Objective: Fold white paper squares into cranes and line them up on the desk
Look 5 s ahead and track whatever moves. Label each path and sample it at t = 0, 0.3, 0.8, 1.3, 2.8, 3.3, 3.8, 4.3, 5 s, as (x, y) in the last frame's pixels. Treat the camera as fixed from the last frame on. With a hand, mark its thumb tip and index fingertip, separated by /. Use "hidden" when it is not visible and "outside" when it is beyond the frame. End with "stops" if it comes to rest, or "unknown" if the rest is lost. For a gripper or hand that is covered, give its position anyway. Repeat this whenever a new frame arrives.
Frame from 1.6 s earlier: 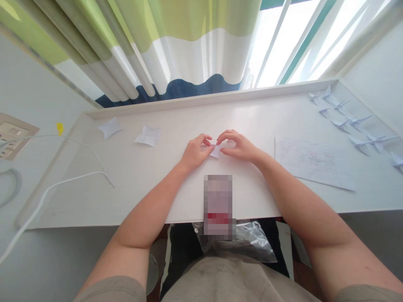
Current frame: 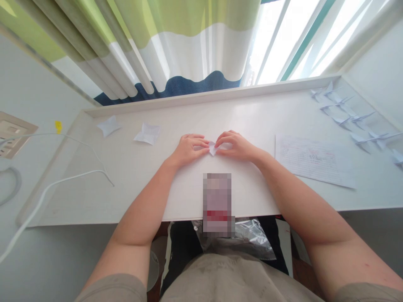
white folded origami paper: (212, 149) (212, 148) (212, 148) (214, 147) (218, 148) (219, 144) (217, 141) stops
left hand: (208, 150)/(210, 152) (209, 146)/(210, 150) (209, 145)/(210, 143) (211, 146)/(210, 144) (215, 150)/(218, 153) (215, 145)/(218, 146) (219, 143)/(216, 140) (218, 143)/(215, 143) (219, 142)/(213, 133)
right hand: (215, 152)/(214, 151) (214, 149)/(215, 151) (214, 146)/(213, 145) (216, 145)/(215, 143) (219, 146)/(219, 147) (221, 148)/(215, 145) (217, 140)/(217, 136) (216, 140)/(215, 134) (214, 139)/(222, 144)

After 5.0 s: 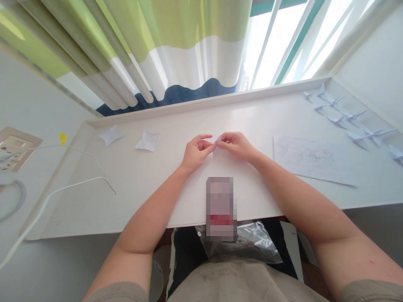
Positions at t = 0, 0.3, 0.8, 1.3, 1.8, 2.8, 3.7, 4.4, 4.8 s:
white folded origami paper: (216, 145) (214, 147) (214, 154) (214, 154) (213, 156) (214, 156) (214, 156) (213, 153) (213, 151)
left hand: (219, 146)/(212, 138) (215, 147)/(209, 142) (211, 151)/(212, 148) (214, 157)/(215, 157) (208, 157)/(212, 159) (212, 160)/(213, 159) (211, 155)/(212, 158) (209, 150)/(211, 148) (210, 151)/(212, 149)
right hand: (214, 144)/(222, 148) (216, 144)/(219, 142) (217, 151)/(214, 153) (217, 151)/(215, 156) (220, 153)/(214, 158) (217, 158)/(218, 160) (217, 158)/(216, 158) (217, 150)/(214, 149) (216, 150)/(215, 150)

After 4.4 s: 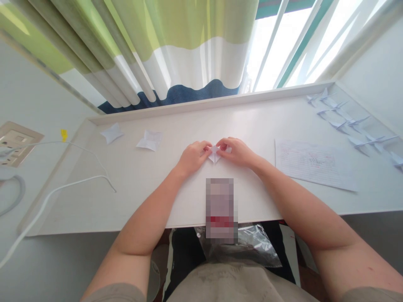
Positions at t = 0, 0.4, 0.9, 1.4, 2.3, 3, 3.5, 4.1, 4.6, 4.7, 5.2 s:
white folded origami paper: (214, 154) (214, 152) (214, 149) (214, 146) (216, 148) (220, 149) (222, 152) stops
left hand: (210, 151)/(212, 149) (211, 152)/(213, 150) (210, 150)/(213, 146) (208, 149)/(212, 146) (209, 153)/(214, 146) (217, 155)/(220, 157) stops
right hand: (218, 151)/(216, 150) (218, 151)/(216, 151) (219, 150)/(216, 152) (217, 150)/(218, 153) (217, 148)/(215, 148) (227, 146)/(219, 141) (226, 152)/(221, 156) (223, 152)/(223, 155) (221, 150)/(220, 152) (222, 150)/(221, 152) (224, 152)/(218, 153)

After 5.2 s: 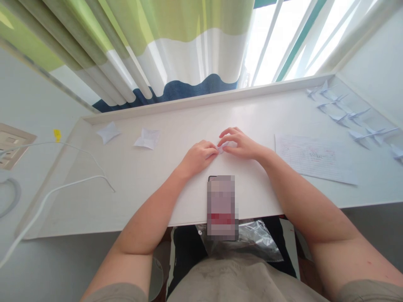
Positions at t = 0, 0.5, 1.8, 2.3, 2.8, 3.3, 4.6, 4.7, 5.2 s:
right hand: (223, 149)/(217, 150) (222, 153)/(220, 157) (223, 154)/(221, 155) (221, 154)/(221, 158) (222, 148)/(216, 145) (220, 151)/(215, 147) (222, 147)/(224, 151) (221, 147)/(224, 150) (219, 141)/(219, 136)

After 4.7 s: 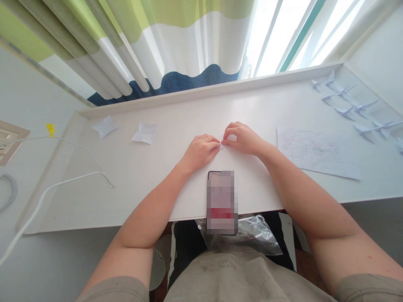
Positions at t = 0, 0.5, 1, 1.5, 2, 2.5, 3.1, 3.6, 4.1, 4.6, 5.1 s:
left hand: (219, 148)/(221, 151) (219, 153)/(223, 149) (219, 157)/(225, 148) (216, 155)/(225, 147) (216, 154)/(223, 148) (215, 154)/(219, 141) (216, 153)/(220, 139) (217, 145)/(215, 141) (215, 146)/(217, 146) stops
right hand: (222, 142)/(224, 145) (220, 136)/(219, 131) (223, 136)/(221, 129) (223, 139)/(223, 135) (222, 141)/(222, 136) (224, 141)/(222, 141) (228, 143)/(219, 140) (220, 140)/(224, 142) (220, 140)/(215, 139) (221, 141)/(215, 142) (219, 141)/(217, 144)

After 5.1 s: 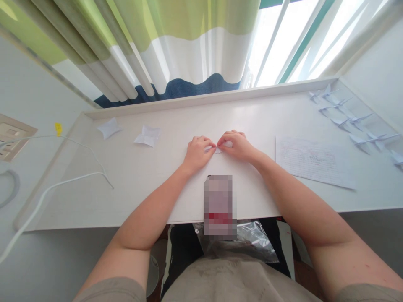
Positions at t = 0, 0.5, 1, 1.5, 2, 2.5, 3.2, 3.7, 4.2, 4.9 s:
left hand: (214, 148)/(216, 148) (215, 151)/(217, 150) (216, 152)/(218, 149) (215, 148)/(216, 149) (214, 152)/(219, 147) (215, 142)/(217, 142) (217, 144)/(217, 143) (214, 141)/(213, 140) (214, 140)/(213, 140) (211, 140)/(210, 138)

